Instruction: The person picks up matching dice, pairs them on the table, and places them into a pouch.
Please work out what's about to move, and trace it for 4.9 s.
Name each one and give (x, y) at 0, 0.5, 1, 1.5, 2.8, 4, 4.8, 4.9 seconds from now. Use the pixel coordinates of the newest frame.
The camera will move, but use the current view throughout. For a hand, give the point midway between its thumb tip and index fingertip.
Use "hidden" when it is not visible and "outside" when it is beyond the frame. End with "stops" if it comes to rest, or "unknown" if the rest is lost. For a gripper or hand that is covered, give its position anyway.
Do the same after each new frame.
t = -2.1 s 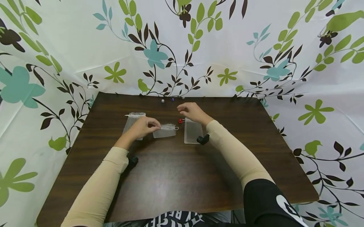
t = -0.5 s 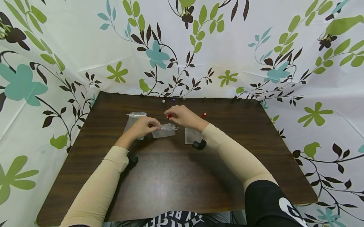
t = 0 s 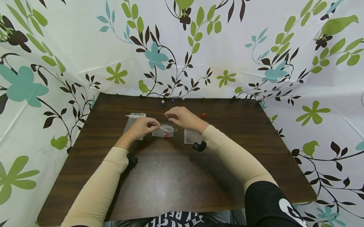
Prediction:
left hand: (157, 129) (156, 125) (155, 119) (156, 121) (156, 124) stops
right hand: (164, 118) (167, 129) (169, 121) (168, 121) (169, 122) (196, 108) (201, 111) (201, 111)

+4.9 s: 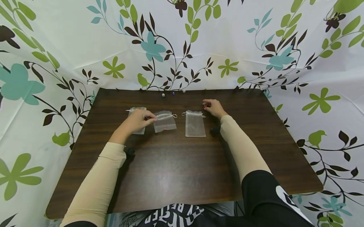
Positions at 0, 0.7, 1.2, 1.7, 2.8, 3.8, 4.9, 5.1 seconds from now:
red die: (205, 106) (205, 105) (203, 102) (196, 99) (169, 107) (166, 126) stops
left hand: (154, 120) (154, 121) (156, 121) (157, 121) (158, 121) (157, 117) (152, 107) (150, 109)
right hand: (203, 104) (203, 105) (200, 101) (192, 98) (164, 106) (169, 115) (173, 110) (176, 110)

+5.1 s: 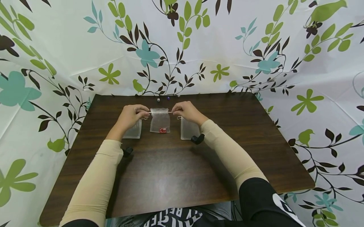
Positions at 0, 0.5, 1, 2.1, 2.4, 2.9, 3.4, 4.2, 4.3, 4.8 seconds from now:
sheer white drawstring pouch: (189, 129) (189, 129) (189, 129) (189, 129) (190, 125) (188, 120) (186, 111) (187, 103) (187, 109) (187, 118)
left hand: (145, 112) (145, 110) (142, 110) (174, 122) (176, 124) (178, 120) (178, 111) (178, 109) (178, 113) (175, 116)
right hand: (170, 113) (172, 110) (172, 108) (196, 125) (195, 123) (191, 115) (189, 110) (194, 111) (193, 114) (193, 124)

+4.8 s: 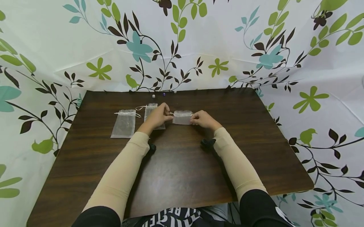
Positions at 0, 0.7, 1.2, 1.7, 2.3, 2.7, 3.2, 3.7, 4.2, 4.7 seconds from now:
sheer white drawstring pouch: (182, 117) (181, 121) (181, 121) (182, 121) (181, 121) (180, 121) (180, 123) (177, 122) stops
left hand: (170, 115) (175, 120) (174, 120) (175, 121) (174, 121) (173, 123) (174, 125) (172, 125) (171, 125) (170, 126)
right hand: (189, 122) (188, 125) (188, 125) (192, 112) (187, 107) (183, 105) (179, 102) (178, 99) (176, 97) (175, 96)

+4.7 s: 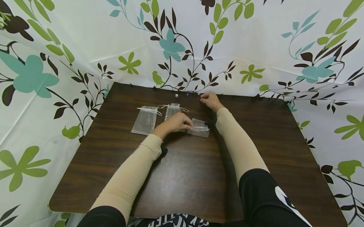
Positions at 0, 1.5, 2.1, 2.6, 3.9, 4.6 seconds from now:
right hand: (200, 98) (199, 93) (198, 92) (196, 92) (193, 93) (194, 98)

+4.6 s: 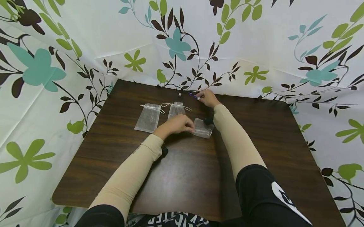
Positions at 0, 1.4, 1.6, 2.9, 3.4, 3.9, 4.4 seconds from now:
white die: (198, 98) (213, 103) (216, 105) (227, 120) stops
left hand: (193, 133) (200, 131) (200, 132) (197, 131) stops
right hand: (197, 97) (211, 101) (213, 103) (224, 119) (225, 119) (223, 116) (210, 107)

